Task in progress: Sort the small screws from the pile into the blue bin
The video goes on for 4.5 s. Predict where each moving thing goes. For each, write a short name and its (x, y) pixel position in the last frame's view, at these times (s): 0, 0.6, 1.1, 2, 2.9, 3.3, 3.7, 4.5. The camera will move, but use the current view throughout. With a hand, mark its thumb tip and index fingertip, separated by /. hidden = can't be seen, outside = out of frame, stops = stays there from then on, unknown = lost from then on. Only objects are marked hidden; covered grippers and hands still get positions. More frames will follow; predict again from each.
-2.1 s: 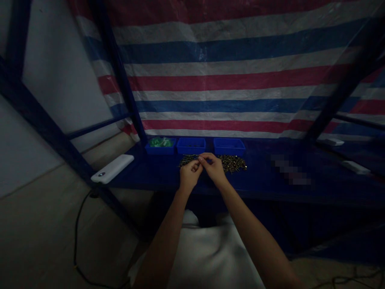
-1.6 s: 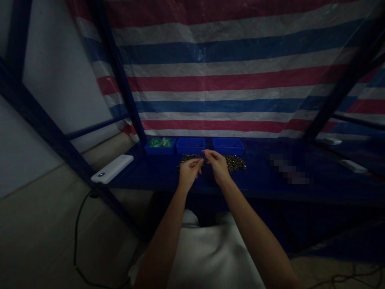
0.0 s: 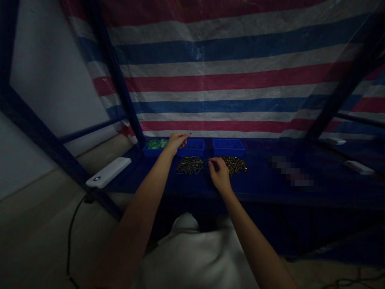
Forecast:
thin metal screw: hidden hidden hidden (197, 164) (189, 149) (171, 136) (187, 136) hidden
left hand: (190, 135)/(189, 138) (186, 155)/(188, 157) (189, 166)/(191, 167) (200, 168)/(200, 171) (192, 153)/(192, 156) (181, 144)/(185, 145) (188, 143)/(190, 144) (188, 137)/(189, 139)
right hand: (211, 163)/(209, 162) (200, 173)/(197, 172) (200, 168)/(198, 170) (198, 160)/(198, 162) (210, 164)/(209, 163) stops

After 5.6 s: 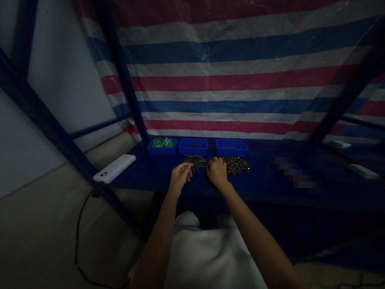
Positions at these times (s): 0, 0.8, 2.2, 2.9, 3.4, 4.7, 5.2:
thin metal screw: hidden (195, 164) (201, 156) (199, 140) (201, 146) hidden hidden
left hand: (191, 165)/(193, 165) (195, 164)/(196, 165) (202, 161)/(202, 163) (197, 145)/(197, 147) (197, 149)/(197, 151) (188, 146)/(189, 146) (191, 162)/(192, 163)
right hand: (208, 166)/(207, 167) (206, 163)/(206, 166) (211, 156)/(210, 155) (214, 161)/(212, 161) (214, 162)/(211, 161) (209, 165)/(208, 165) (206, 166)/(206, 167)

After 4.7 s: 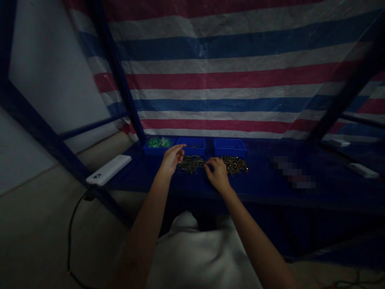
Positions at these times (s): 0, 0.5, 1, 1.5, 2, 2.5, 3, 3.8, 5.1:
thin metal screw: hidden hidden (193, 162) (196, 162) (202, 162) (193, 134) (198, 140) (191, 129) hidden
left hand: (184, 146)/(186, 146) (188, 163)/(189, 163) (192, 164)/(193, 164) (199, 165)/(198, 166) (204, 167)/(204, 168) (195, 141)/(195, 143) (198, 145)/(197, 146) (193, 133)/(194, 136) (196, 166)/(196, 166)
right hand: (206, 165)/(205, 165) (203, 166)/(203, 167) (201, 162)/(201, 165) (199, 162)/(198, 161) (203, 155)/(202, 158) (212, 160)/(210, 158) (211, 161)/(208, 160) (211, 162)/(208, 161) (210, 166)/(209, 166)

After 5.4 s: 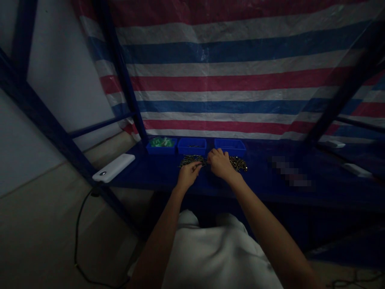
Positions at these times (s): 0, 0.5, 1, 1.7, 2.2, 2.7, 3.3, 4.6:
thin metal screw: (202, 163) (201, 163) (192, 138) (185, 136) (194, 137) hidden hidden hidden
left hand: (201, 167)/(202, 164) (200, 164)/(200, 165) (194, 139)/(193, 143) (189, 142)/(190, 143) (194, 140)/(195, 143) (193, 137)/(193, 139) (191, 162)/(191, 162) (193, 151)/(196, 152)
right hand: (212, 161)/(209, 161) (209, 160)/(207, 160) (217, 160)/(215, 158) (217, 161)/(214, 159) (217, 162)/(214, 160) (214, 162)/(212, 161) (205, 166)/(203, 165) (217, 161)/(214, 157)

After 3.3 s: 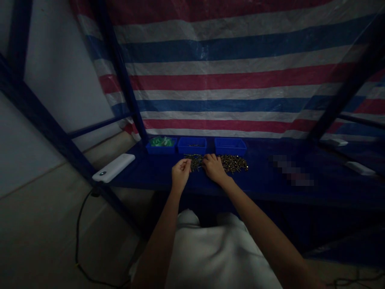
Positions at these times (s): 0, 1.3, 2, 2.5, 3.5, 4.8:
thin metal screw: hidden (197, 154) (194, 141) hidden hidden hidden
left hand: (191, 161)/(191, 162) (193, 150)/(196, 152) (193, 145)/(195, 147) (193, 138)/(194, 142) (191, 161)/(192, 162) (204, 167)/(204, 167)
right hand: (205, 165)/(203, 164) (217, 161)/(214, 156) (217, 161)/(213, 157) (216, 162)/(213, 158) (208, 163)/(208, 164) (205, 156)/(204, 158)

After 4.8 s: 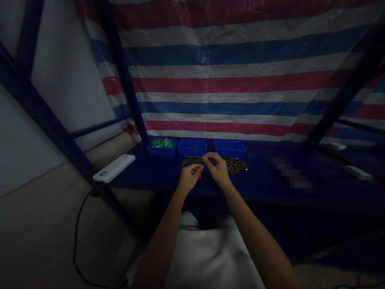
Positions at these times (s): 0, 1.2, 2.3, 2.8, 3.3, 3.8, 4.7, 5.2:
thin metal screw: (203, 162) (193, 155) (194, 147) hidden hidden hidden hidden hidden
thin metal screw: hidden hidden hidden hidden hidden (195, 162) (202, 161) (193, 146)
left hand: (204, 168)/(204, 168) (192, 159)/(190, 161) (190, 144)/(189, 145) (186, 160)/(187, 162) (187, 161)/(188, 163) (196, 161)/(196, 162) (203, 166)/(203, 168) (194, 152)/(195, 152)
right hand: (205, 158)/(204, 160) (213, 163)/(211, 162) (213, 164)/(210, 163) (206, 166)/(207, 166) (207, 161)/(207, 163) (198, 166)/(197, 167) (204, 156)/(202, 159) (213, 160)/(211, 161)

